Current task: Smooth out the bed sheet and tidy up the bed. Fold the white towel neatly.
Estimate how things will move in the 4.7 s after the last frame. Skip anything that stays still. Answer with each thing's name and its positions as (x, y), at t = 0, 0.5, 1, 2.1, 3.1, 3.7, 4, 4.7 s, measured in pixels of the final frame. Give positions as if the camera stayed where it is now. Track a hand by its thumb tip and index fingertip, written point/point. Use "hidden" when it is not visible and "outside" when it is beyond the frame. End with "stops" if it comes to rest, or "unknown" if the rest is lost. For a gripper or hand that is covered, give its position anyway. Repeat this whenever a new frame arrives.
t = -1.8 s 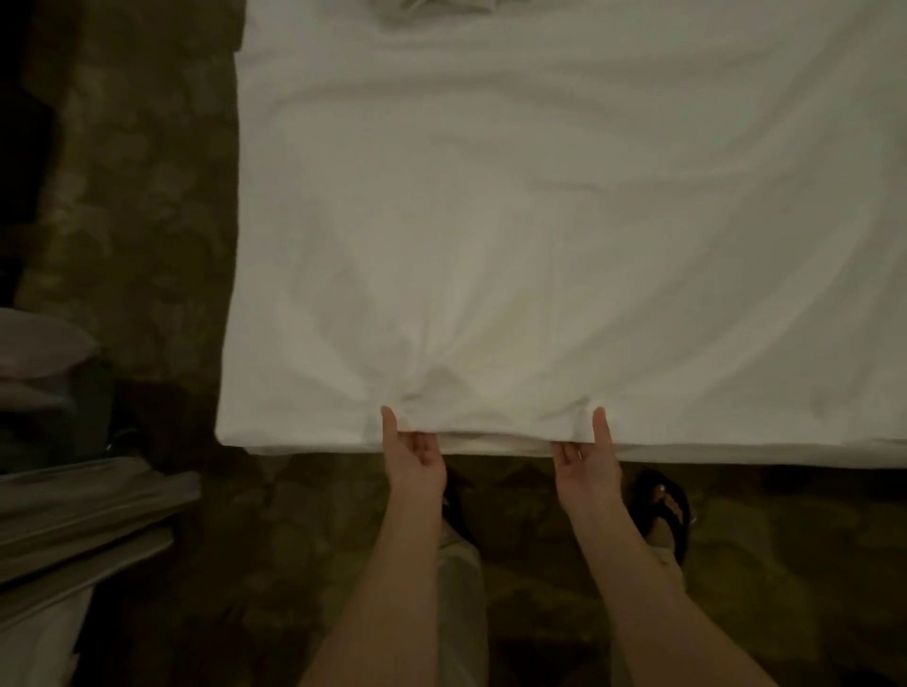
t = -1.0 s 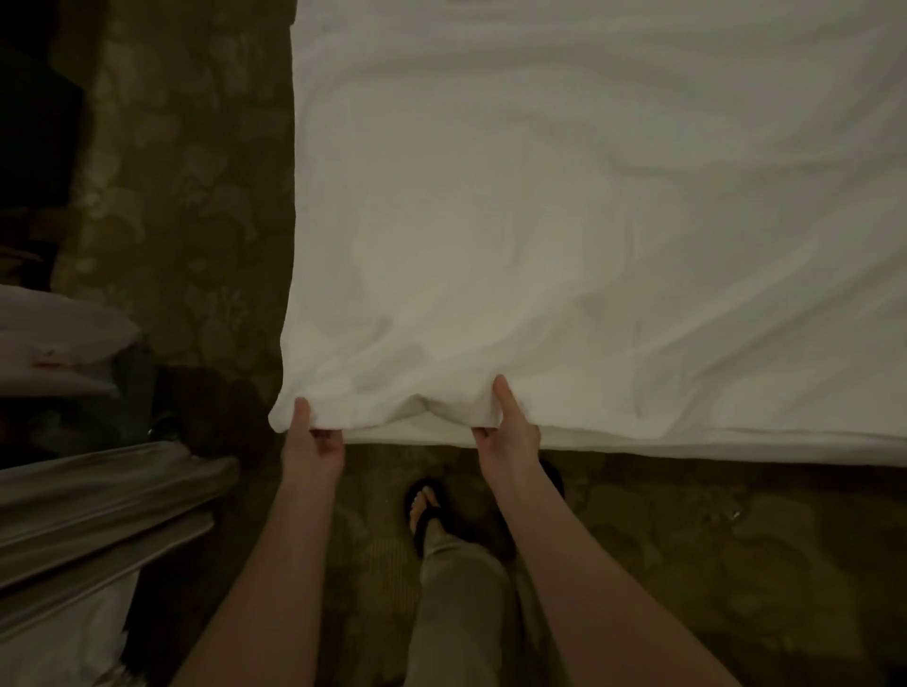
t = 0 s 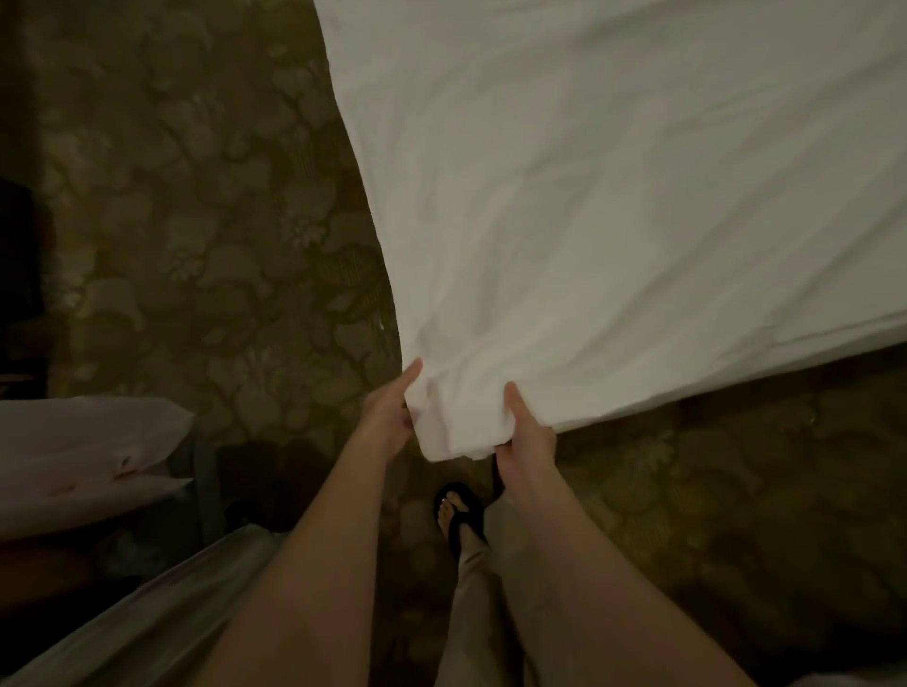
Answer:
large white bed sheet: (652, 156) (690, 100) outside stops
left hand: (429, 366)/(428, 376) (394, 361)/(381, 359) outside/(260, 16) unknown
right hand: (499, 385)/(508, 397) (491, 451)/(495, 458) (364, 5)/(395, 28) unknown

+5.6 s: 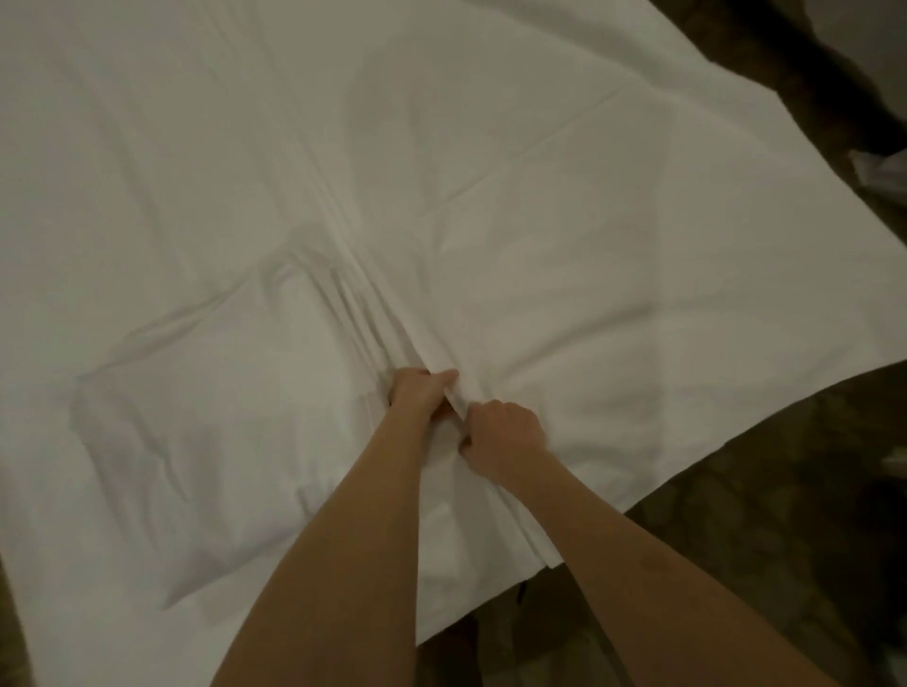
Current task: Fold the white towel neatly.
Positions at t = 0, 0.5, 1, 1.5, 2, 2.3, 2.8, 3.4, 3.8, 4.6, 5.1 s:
large white bed sheet: (425, 198) (425, 219) (392, 216) (384, 208) (384, 208) (384, 208) (384, 208) (384, 208) (512, 176) (452, 168) (266, 191)
folded white linen stack: (234, 418) (234, 418) (234, 418) (265, 410) (184, 436) (220, 481) (192, 480) stops
left hand: (460, 380)/(454, 388) (483, 446)/(494, 454) (395, 491)/(399, 480) (238, 478)/(270, 453) (115, 536)/(146, 499) (126, 584)/(179, 549) (415, 500)/(431, 488) (766, 301)/(732, 300) (752, 307)/(720, 308) (763, 225)/(689, 248) (389, 338)/(381, 352)
right hand: (467, 427)/(473, 416) (511, 494)/(504, 486) (458, 443)/(461, 456) (308, 362)/(364, 354) (237, 431)/(264, 388) (232, 486)/(292, 447) (393, 369)/(410, 362) (810, 252)/(813, 249) (833, 255)/(895, 251) (707, 287)/(697, 283) (400, 415)/(436, 420)

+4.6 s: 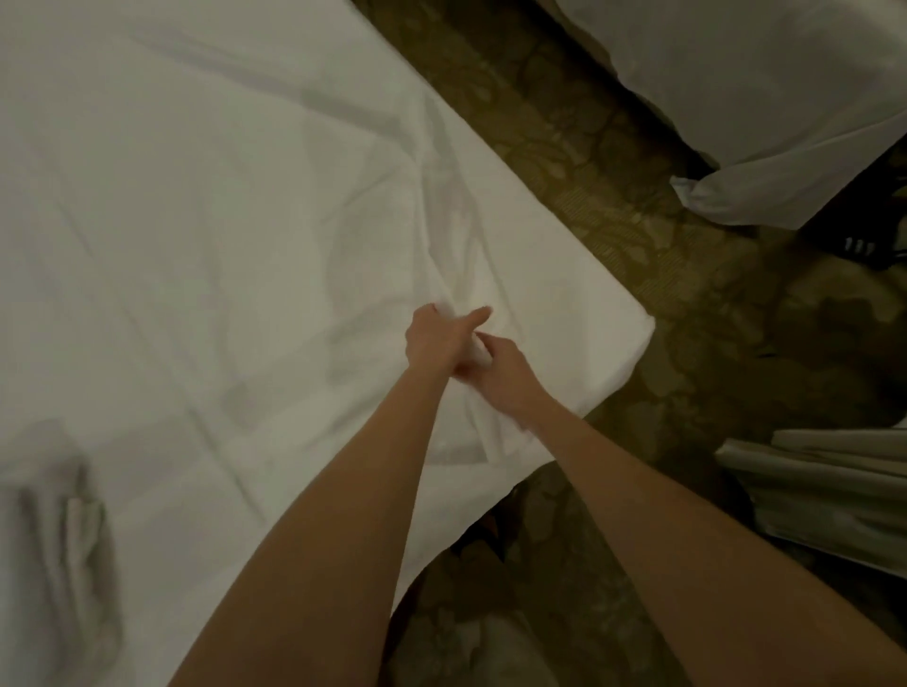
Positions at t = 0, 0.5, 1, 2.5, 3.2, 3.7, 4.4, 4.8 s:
large white bed sheet: (213, 269) outside outside (109, 239) stops
folded white linen stack: (50, 567) (50, 567) (50, 567) (81, 576) outside (149, 295) (481, 304) (468, 325)
left hand: (486, 305)/(448, 321) (151, 449)/(150, 461) (2, 561)/(23, 566) outside outside outside (397, 294)/(408, 291) (397, 325)/(417, 341)
right hand: (447, 364)/(447, 357) (143, 535)/(170, 539) (132, 580)/(164, 552) outside outside (63, 247)/(155, 227) (500, 255)/(526, 252) (482, 260)/(505, 281)

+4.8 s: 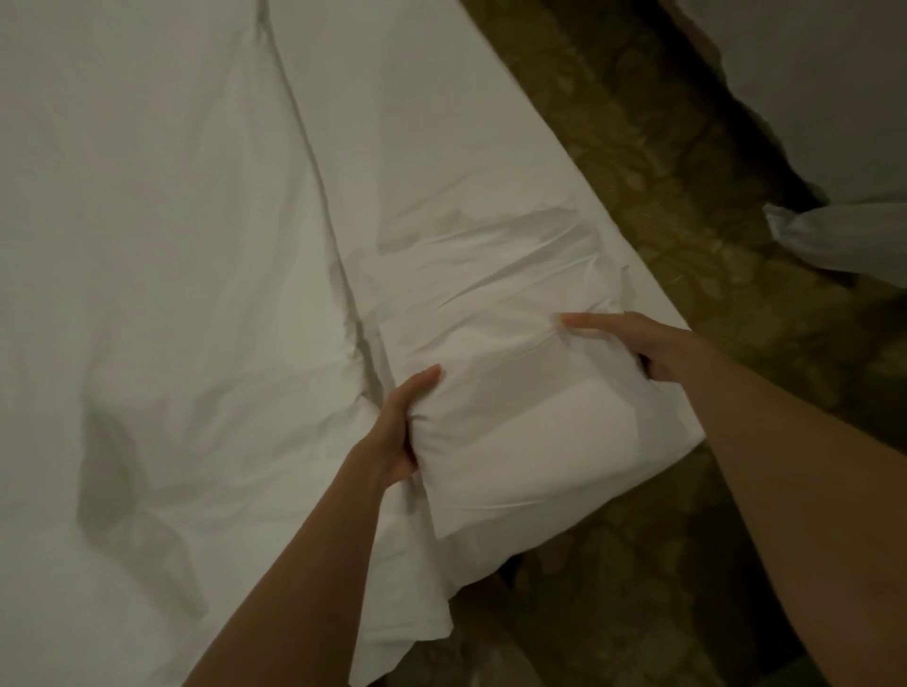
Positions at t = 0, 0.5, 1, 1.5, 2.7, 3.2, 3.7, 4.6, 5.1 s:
large white bed sheet: (163, 297) (163, 297) (163, 297) (163, 297) (163, 297) outside outside outside outside
folded white linen stack: (522, 368) (503, 277) (519, 325) (514, 335) (572, 301) stops
left hand: (449, 375)/(466, 387) (397, 304)/(430, 310) (438, 382)/(452, 393) (455, 430)/(457, 428) (112, 569)/(45, 571) (93, 619)/(103, 626) (67, 645)/(77, 650) outside unknown
right hand: (556, 315)/(574, 330) (572, 241)/(564, 265) (572, 285)/(574, 305) (568, 349)/(586, 368) (347, 456)/(392, 404) (100, 645)/outside (135, 635)/(164, 614) outside unknown

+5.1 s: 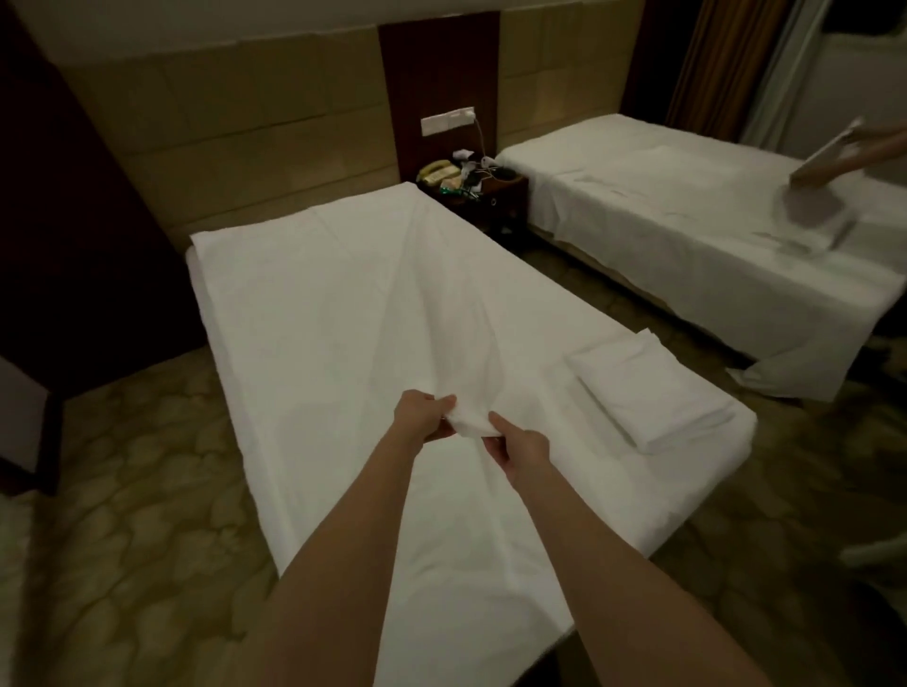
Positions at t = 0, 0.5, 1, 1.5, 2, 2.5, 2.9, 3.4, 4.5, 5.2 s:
large white bed sheet: (383, 354) (361, 374) (342, 371) (330, 390) (378, 427) (414, 482) (419, 499) (421, 486) (406, 468) (417, 474)
left hand: (456, 402)/(450, 413) (388, 450)/(382, 462) (326, 484)/(329, 497) (274, 571)/(275, 579) (296, 637)/(298, 644) outside (326, 677)/(327, 679) (305, 685)/(307, 682) (377, 678)/(375, 676) (348, 678)/(347, 667)
right hand: (485, 418)/(491, 427) (414, 470)/(420, 476) (360, 501)/(365, 518) (305, 586)/(319, 602) (330, 652)/(337, 652) (366, 656)/(359, 674) (399, 651)/(379, 686) (424, 604)/(419, 607) (502, 572)/(499, 575) (395, 598)/(401, 589)

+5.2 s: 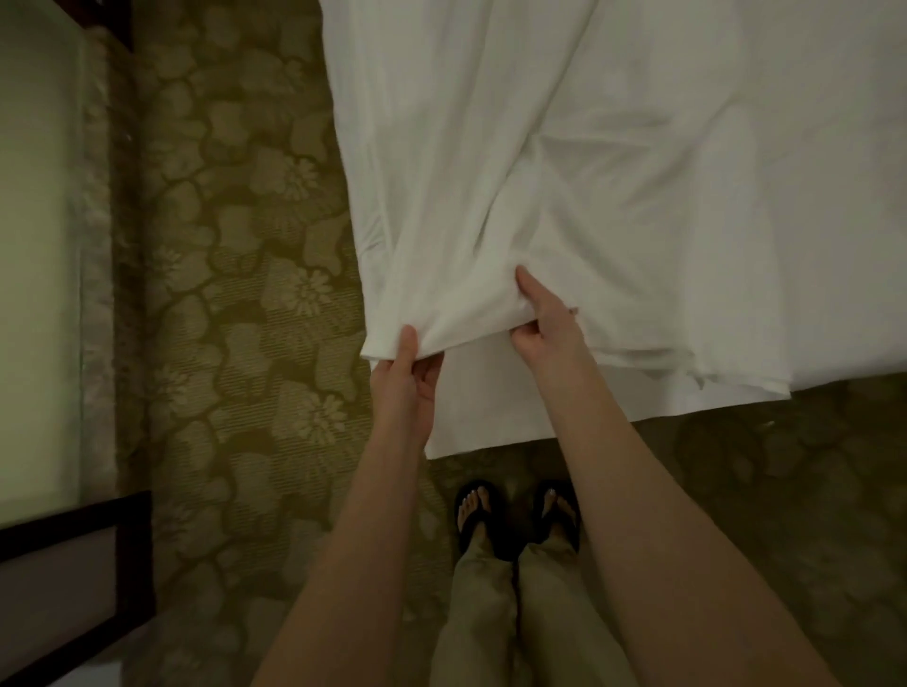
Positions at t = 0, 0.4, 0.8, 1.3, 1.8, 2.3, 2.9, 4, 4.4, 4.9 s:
large white bed sheet: (546, 170) (542, 195) (549, 235) (552, 227) (563, 227) (579, 227) (582, 231) (587, 181) (643, 209) (657, 213)
left hand: (415, 331)/(415, 321) (460, 416)/(452, 412) (413, 390)/(409, 387) (417, 435)/(412, 433) (539, 414)/(526, 420) (546, 432)/(534, 433) (557, 395)/(547, 409) (583, 377)/(577, 374) (732, 367)/(741, 366) (695, 364)/(691, 366)
right hand: (506, 270)/(513, 265) (552, 383)/(565, 381) (525, 380)/(533, 377) (564, 395)/(557, 396) (637, 382)/(583, 391) (657, 408)/(615, 410) (637, 399)/(568, 424) (743, 337)/(757, 332) (797, 362)/(802, 348) (862, 350)/(831, 337)

